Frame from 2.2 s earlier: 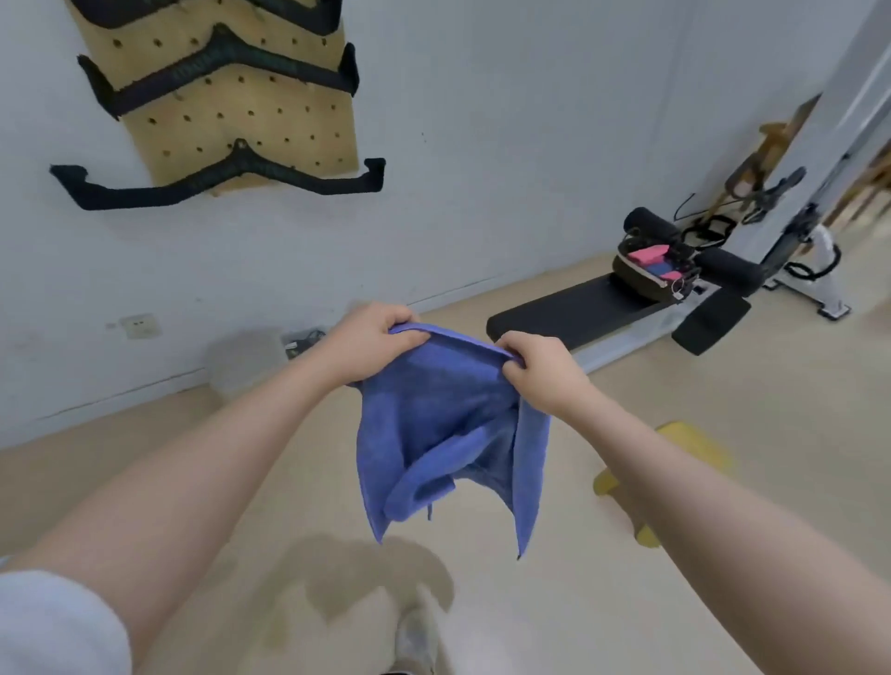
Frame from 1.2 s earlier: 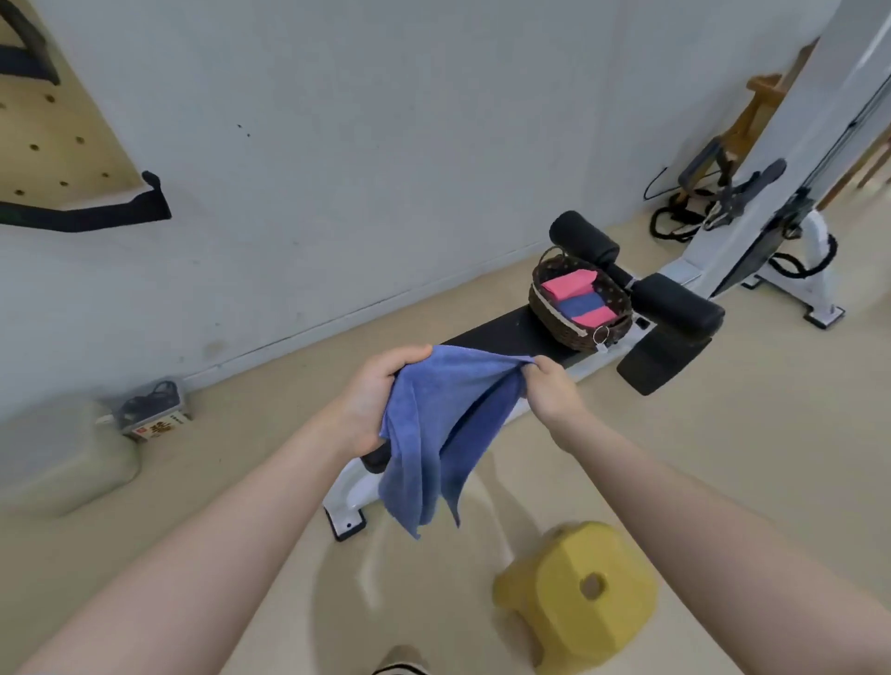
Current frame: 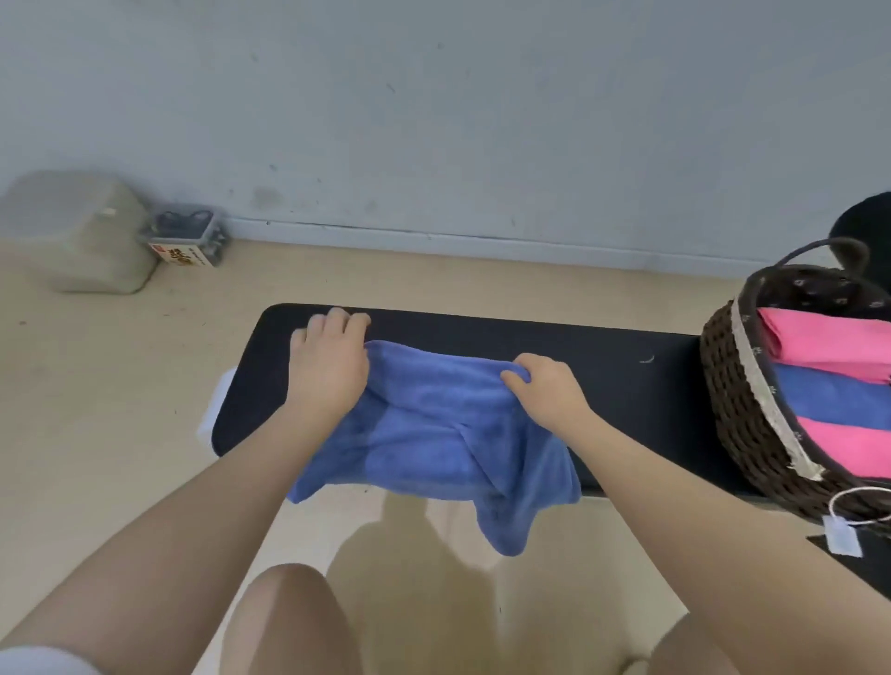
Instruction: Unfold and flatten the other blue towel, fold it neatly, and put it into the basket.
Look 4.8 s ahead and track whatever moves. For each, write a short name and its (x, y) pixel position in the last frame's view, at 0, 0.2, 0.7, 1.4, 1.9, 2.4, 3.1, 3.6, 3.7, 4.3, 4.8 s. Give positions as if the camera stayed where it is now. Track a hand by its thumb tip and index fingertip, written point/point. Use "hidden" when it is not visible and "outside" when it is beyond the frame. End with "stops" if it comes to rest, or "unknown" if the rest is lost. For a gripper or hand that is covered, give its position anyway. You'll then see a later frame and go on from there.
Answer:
blue towel: (439, 431) (443, 452) (411, 449) (435, 434) (425, 429) (433, 439) (485, 431) (485, 413) (474, 421) (470, 413) (444, 403)
left hand: (352, 347)/(356, 332) (445, 414)/(454, 405) (491, 441)/(488, 410) (430, 386)/(416, 349) (440, 368)/(426, 337) (499, 449)/(482, 389) (501, 383)/(478, 344) (469, 357)/(468, 329) (426, 350)/(438, 324) (290, 321)/(285, 320) (358, 318)/(326, 283)
right hand: (512, 372)/(528, 386) (505, 393)/(506, 396) (501, 479)/(532, 489) (496, 335)/(496, 351) (506, 453)/(524, 432) (573, 396)/(574, 411) (619, 361)/(594, 368) (518, 345)/(517, 304) (462, 369)/(460, 328) (418, 355)/(428, 320) (422, 361)/(435, 323)

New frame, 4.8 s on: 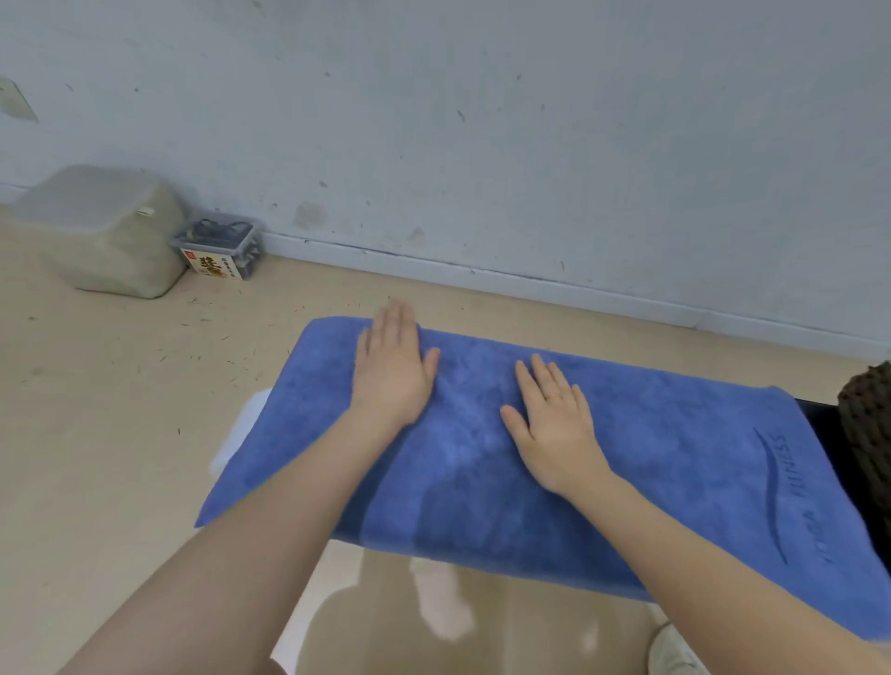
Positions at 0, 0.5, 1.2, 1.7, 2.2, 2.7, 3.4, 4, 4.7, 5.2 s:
blue towel: (529, 459) (540, 461) (554, 476) (521, 478) (447, 446) (452, 463) (524, 496) (539, 512) (725, 493) (619, 622)
left hand: (430, 343)/(396, 299) (407, 441)/(344, 396) (746, 606)/(740, 526) (525, 514)/(526, 466) (233, 494)/(218, 469) (280, 492)/(290, 499) (437, 506)/(456, 507) (459, 497)/(475, 525) (590, 346)/(605, 367) (695, 336)/(663, 313)
right hand: (506, 403)/(520, 359) (664, 481)/(684, 436) (849, 588)/(871, 580) (622, 456)/(608, 445) (350, 483)/(372, 442) (386, 503)/(382, 503) (452, 505)/(484, 510) (484, 523)/(482, 439) outside (793, 562)/(764, 505)

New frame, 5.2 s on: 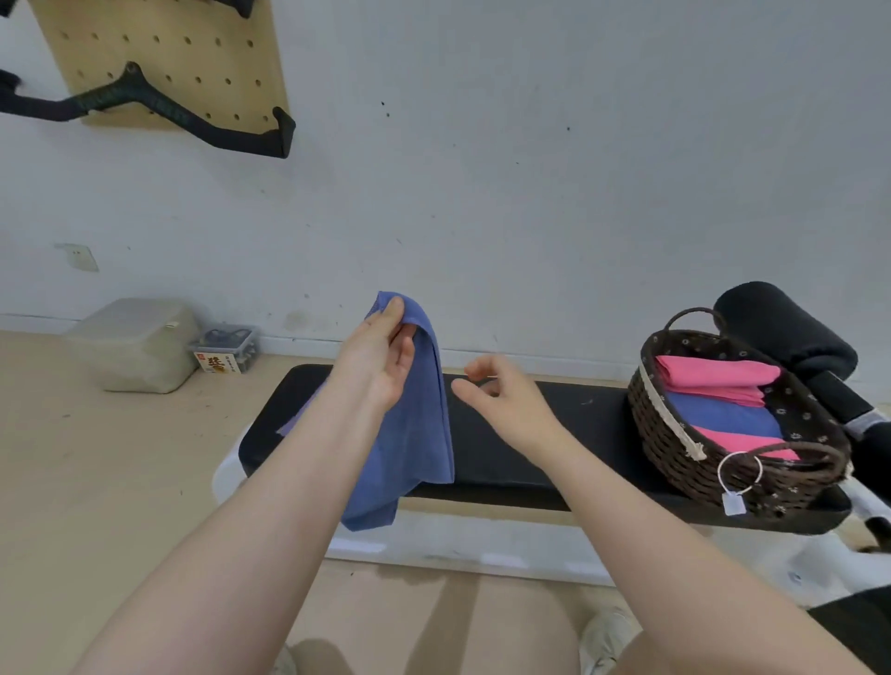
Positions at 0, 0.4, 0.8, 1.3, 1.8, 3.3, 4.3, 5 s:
blue towel: (404, 425) (411, 423) (453, 396) (461, 290) (476, 386) (497, 430) (496, 431) (473, 433)
left hand: (398, 298)/(400, 297) (346, 282)/(357, 285) (321, 303)/(328, 307) (350, 222)/(364, 220) (373, 384)/(372, 380) (421, 368)/(413, 388) (424, 410)/(411, 397) (491, 422)/(486, 393)
right hand: (455, 380)/(462, 372) (474, 421)/(478, 435) (577, 306)/(580, 324) (579, 229)/(570, 219) (584, 403)/(574, 407) (593, 400)/(590, 406) (575, 435)/(585, 415) (552, 436)/(565, 441)

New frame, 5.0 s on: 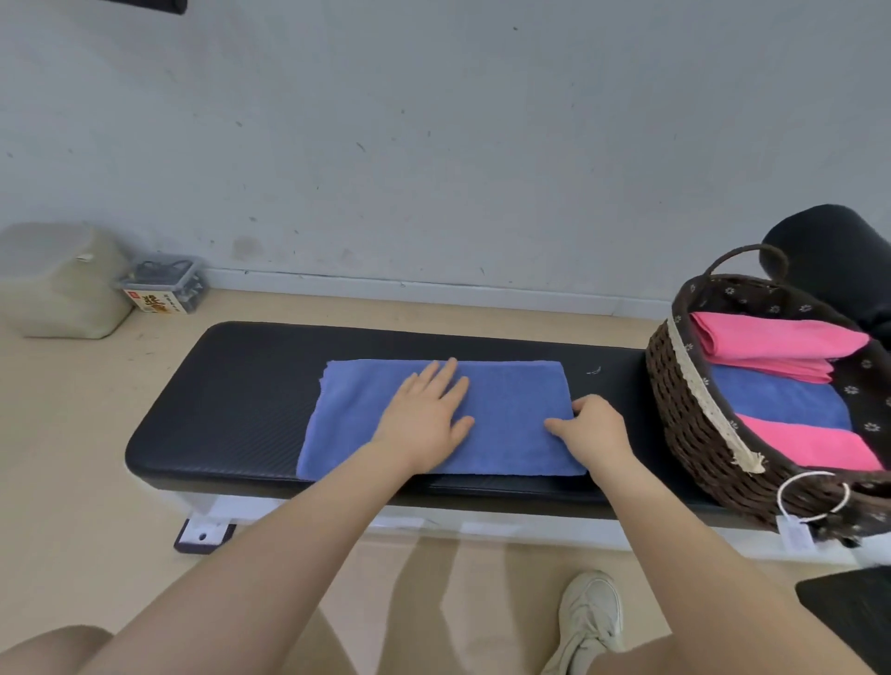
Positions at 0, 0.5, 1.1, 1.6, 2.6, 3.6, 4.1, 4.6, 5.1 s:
blue towel: (445, 418) (455, 415) (403, 416) (413, 420) (402, 423) (533, 377) (809, 345) (785, 403) (772, 413)
left hand: (468, 407)/(463, 365) (512, 436)/(502, 374) (340, 400)/(361, 400) (375, 405)/(392, 365) (350, 376)/(354, 350) (509, 367)/(493, 324) (766, 344)/(752, 300) (728, 384)/(757, 326) (769, 400)/(734, 351)
right hand: (548, 420)/(564, 423) (543, 397)/(523, 378) (376, 409)/(390, 391) (444, 406)/(468, 367) (383, 423)/(395, 381) (564, 363)/(569, 335) (873, 315)/(823, 323) (799, 392)/(842, 371) (766, 383)/(786, 335)

